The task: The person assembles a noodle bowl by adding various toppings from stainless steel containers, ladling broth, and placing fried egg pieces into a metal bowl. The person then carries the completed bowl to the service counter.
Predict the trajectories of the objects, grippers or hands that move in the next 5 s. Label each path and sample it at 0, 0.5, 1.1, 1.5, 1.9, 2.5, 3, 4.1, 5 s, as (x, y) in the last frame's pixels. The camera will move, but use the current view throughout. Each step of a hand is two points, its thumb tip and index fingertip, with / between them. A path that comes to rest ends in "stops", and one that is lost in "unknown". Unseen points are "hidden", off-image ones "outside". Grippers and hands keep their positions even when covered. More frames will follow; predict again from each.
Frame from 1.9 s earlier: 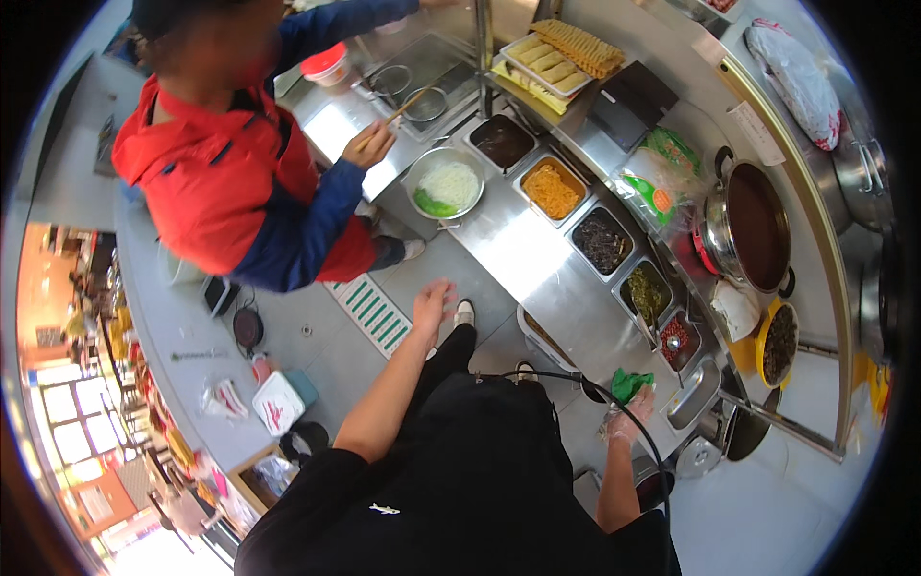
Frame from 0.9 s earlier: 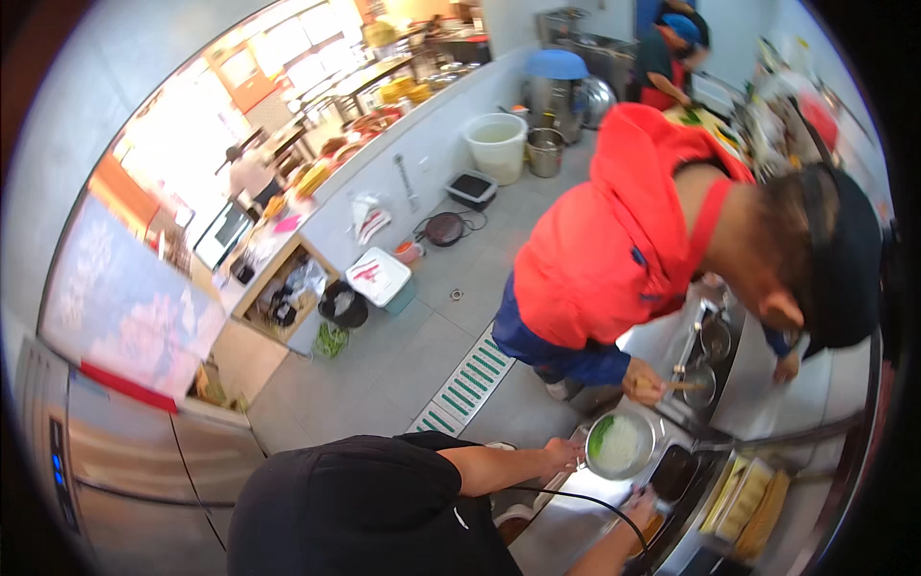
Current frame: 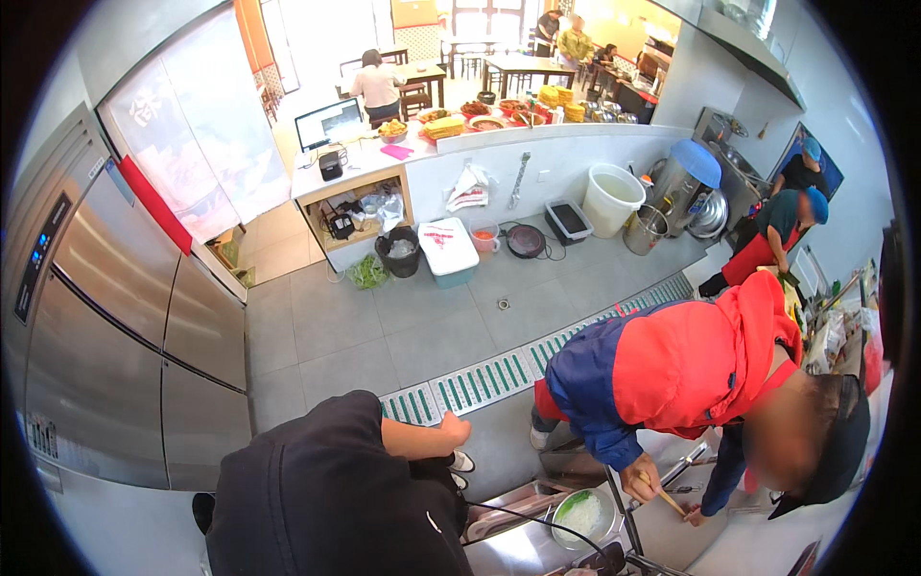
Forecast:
metal noodle bowl with handles: (583, 520) (583, 520) (606, 524) (622, 521) (629, 526) (621, 526) (619, 522) (603, 530) (544, 565)
small metal sauce ladle: hidden hidden (596, 570) (602, 570) (604, 573) (586, 547) (595, 545) (586, 561) (586, 561)
left hand: (466, 424)/(457, 421) (525, 498)/(518, 499) (548, 498)/(543, 502) (564, 493)/(558, 497) (568, 514)/(564, 512) (575, 502)/(568, 505) (577, 501)/(570, 503) (578, 475)/(569, 478) (537, 495)/(528, 497)
right hand: (593, 556)/(587, 550) (579, 567)/(569, 566) (575, 573)/(570, 572) (580, 575)/outside outside (560, 566)/(559, 567) (562, 569)/(557, 566) (575, 575)/(570, 567) outside

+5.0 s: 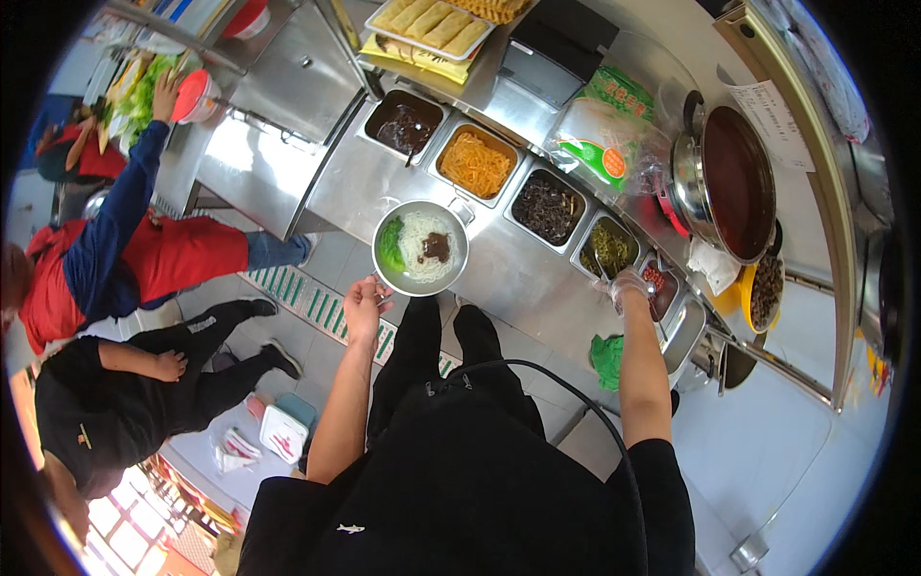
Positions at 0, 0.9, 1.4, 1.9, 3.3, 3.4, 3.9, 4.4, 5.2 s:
metal noodle bowl with handles: (420, 248) (435, 255) (438, 248) (439, 248) (442, 242) (442, 242) (443, 244) (445, 245) (457, 242)
metal serving tongs: (604, 275) (493, 191) (486, 187) (487, 182) (481, 223) (490, 187) (489, 173) (475, 259) (509, 267)
left hand: (369, 277)/(380, 279) (383, 285)/(394, 287) (386, 269)/(397, 273) (386, 267)/(397, 269) (389, 256)/(399, 261) (389, 258)/(399, 262) (390, 259)/(399, 264) (390, 249)/(400, 256) (406, 258)/(409, 259)
right hand: (595, 282)/(626, 278) (494, 190)/(522, 201) (491, 196)/(517, 209) (500, 185)/(496, 204) (495, 257)/(521, 228) (503, 217)/(527, 203) (497, 185)/(510, 189) (490, 296)/(506, 279) (528, 311)/(545, 287)

